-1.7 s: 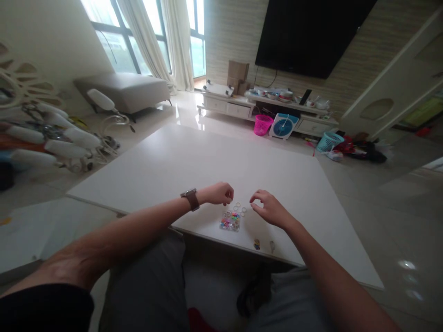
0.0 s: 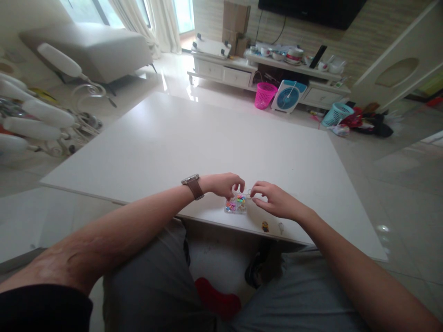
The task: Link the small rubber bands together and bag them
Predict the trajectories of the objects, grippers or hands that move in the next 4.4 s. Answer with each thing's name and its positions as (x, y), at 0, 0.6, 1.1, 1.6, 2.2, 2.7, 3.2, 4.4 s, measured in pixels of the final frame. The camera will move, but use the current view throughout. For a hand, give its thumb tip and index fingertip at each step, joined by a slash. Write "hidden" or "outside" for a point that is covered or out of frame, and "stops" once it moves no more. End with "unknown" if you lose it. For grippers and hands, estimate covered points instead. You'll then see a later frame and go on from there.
small greenish rubber band: (249, 191) (249, 191) (251, 191) (250, 189) (249, 184) (248, 183) (237, 186) (235, 193)
left hand: (231, 195)/(242, 194) (230, 183)/(235, 184) (229, 181)/(234, 183) (229, 182)/(234, 184) (250, 188)/(249, 184) (251, 189)/(249, 181) (237, 191)/(233, 188) (232, 192)/(234, 195)
right hand: (255, 200)/(251, 200) (257, 197)/(254, 197) (252, 197)/(252, 197) (256, 201)/(256, 201) (249, 188)/(252, 191) (249, 186)/(250, 188) (252, 181)/(250, 181) (249, 186)/(248, 185)

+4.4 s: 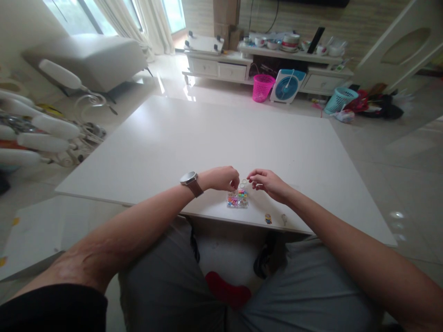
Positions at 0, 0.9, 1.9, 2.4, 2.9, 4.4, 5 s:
left hand: (233, 187)/(236, 190) (234, 182)/(235, 183) (234, 192)/(238, 187) (235, 191)/(237, 189) (235, 189)/(238, 189) (229, 180)/(231, 183) (234, 179)/(233, 181)
right hand: (250, 180)/(249, 180) (249, 182)/(248, 182) (249, 182)/(248, 183) (250, 183)/(248, 184) (250, 183)/(248, 184) (250, 191)/(245, 190) (256, 192)/(254, 193)

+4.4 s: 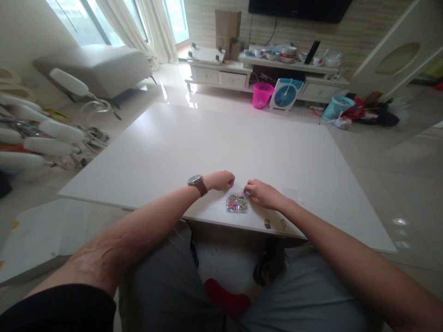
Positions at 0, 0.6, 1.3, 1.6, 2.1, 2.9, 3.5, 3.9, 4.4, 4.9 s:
small pale rubber band: hidden hidden hidden hidden (257, 205) (255, 200) (243, 199) (240, 201) hidden hidden
small pale rubber band: hidden hidden (237, 186) (239, 185) (245, 182) (245, 199) hidden hidden hidden hidden
left hand: (229, 185)/(231, 187) (234, 184)/(233, 185) (234, 186)/(235, 188) (237, 187)/(237, 188) (248, 184)/(244, 186) (241, 204)/(241, 205) (233, 190)/(235, 193) stops
right hand: (250, 196)/(244, 195) (256, 197)/(253, 198) (256, 197)/(255, 198) (257, 198)/(257, 197) (259, 200)/(258, 200) (259, 202)/(257, 203) (247, 204)/(247, 203) (246, 206)/(243, 206) (246, 208)/(239, 208) (247, 208)/(243, 210)

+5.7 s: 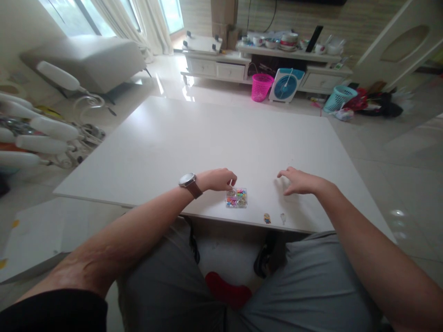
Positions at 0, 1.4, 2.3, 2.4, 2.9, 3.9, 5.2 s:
clear plastic lid: (284, 186) (269, 185) (251, 183) (249, 183) (240, 189) stops
left hand: (231, 188)/(232, 188) (233, 175)/(234, 178) (244, 195)/(251, 179) (242, 195)/(249, 179) (234, 197)/(236, 186) (233, 197)/(237, 184) (233, 199)/(234, 187)
right hand: (286, 193)/(278, 178) (280, 178)/(273, 177) (260, 177)/(255, 179) (260, 178)/(254, 180) (244, 200)/(242, 185) stops

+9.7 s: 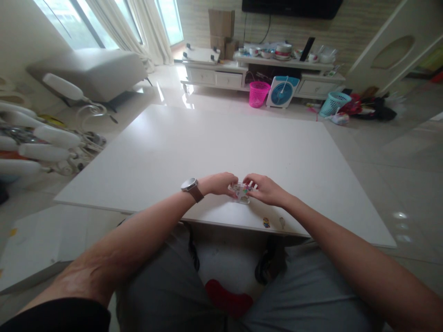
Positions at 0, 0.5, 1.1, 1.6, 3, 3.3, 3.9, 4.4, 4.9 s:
left hand: (235, 197)/(235, 189) (237, 199)/(232, 192) (237, 198)/(233, 192) (239, 205)/(237, 193) (234, 205)/(239, 190) stops
right hand: (248, 193)/(244, 187) (246, 191)/(240, 190) (247, 189)/(242, 189) (245, 193)/(242, 192) (240, 205)/(243, 192) (240, 204)/(242, 191) (238, 202)/(242, 191) stops

